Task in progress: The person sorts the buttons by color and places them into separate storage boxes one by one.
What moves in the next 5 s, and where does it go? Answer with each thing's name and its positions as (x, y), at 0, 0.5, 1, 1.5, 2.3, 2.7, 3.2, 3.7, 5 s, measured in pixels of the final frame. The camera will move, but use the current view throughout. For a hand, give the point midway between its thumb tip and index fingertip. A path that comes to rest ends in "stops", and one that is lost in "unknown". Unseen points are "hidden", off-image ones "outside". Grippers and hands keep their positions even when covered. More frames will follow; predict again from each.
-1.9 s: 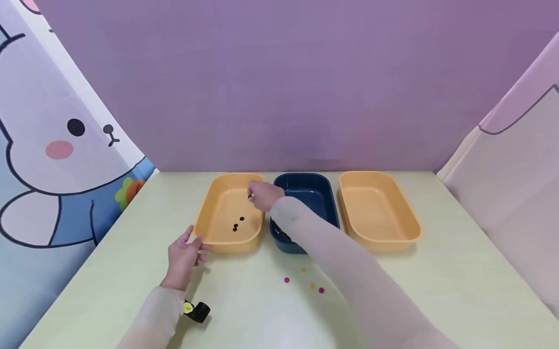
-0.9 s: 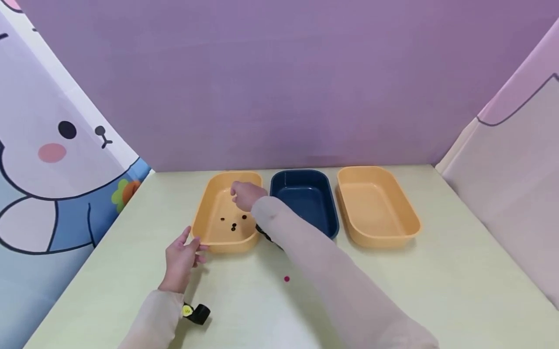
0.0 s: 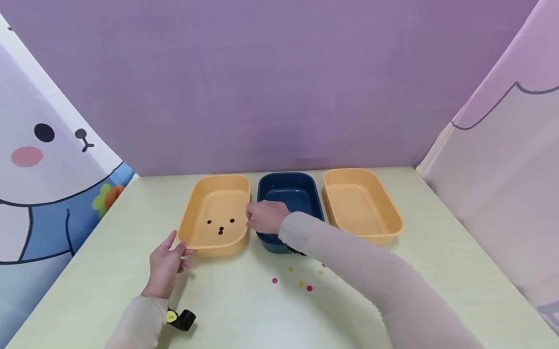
right hand: (246, 225) (272, 230) (305, 240) (331, 247) (337, 256) (335, 267) stops

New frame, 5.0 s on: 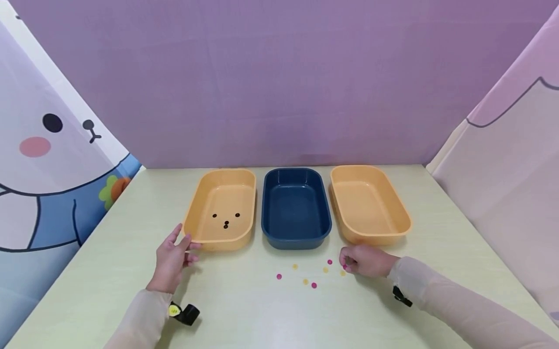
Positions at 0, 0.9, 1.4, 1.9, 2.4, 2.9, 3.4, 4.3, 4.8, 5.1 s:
pink button: (345, 267) (343, 257) (341, 248) (335, 235) (331, 225) (328, 225) (319, 222) (305, 216) (302, 212) (297, 207)
right hand: (343, 270) (342, 259) (339, 252) (334, 239) (330, 228) (325, 228) (317, 224) (303, 220) (301, 214) (295, 208)

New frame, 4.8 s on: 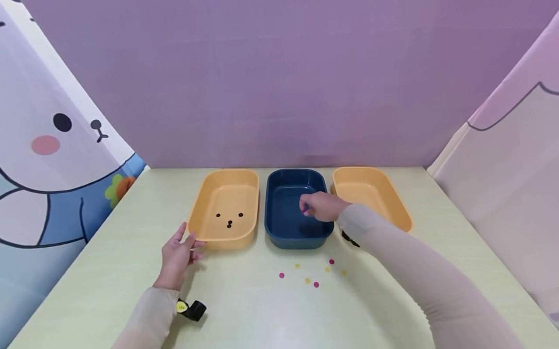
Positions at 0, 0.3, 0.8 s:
pink button: (305, 212) (300, 207) (289, 201)
right hand: (303, 214) (298, 208) (286, 201)

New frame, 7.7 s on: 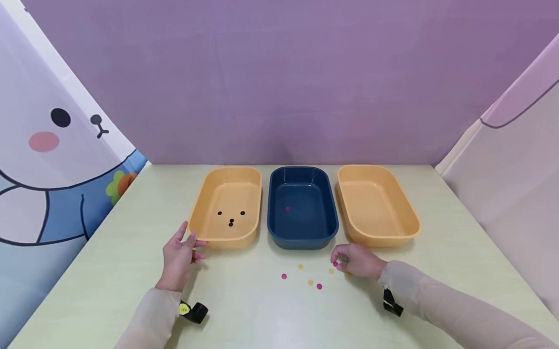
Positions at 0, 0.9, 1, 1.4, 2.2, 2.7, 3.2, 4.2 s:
pink button: (335, 264) (338, 265) (340, 262) (343, 254) (343, 234) (338, 226) (329, 221) (308, 209)
right hand: (333, 268) (335, 269) (339, 266) (341, 257) (341, 238) (337, 229) (326, 224) (306, 212)

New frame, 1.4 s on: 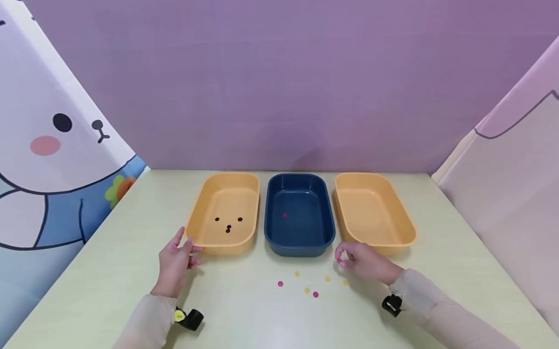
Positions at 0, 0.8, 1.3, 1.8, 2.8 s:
pink button: (339, 261) (339, 240) (335, 232) (325, 227) (305, 215)
right hand: (337, 264) (337, 244) (333, 235) (323, 231) (303, 218)

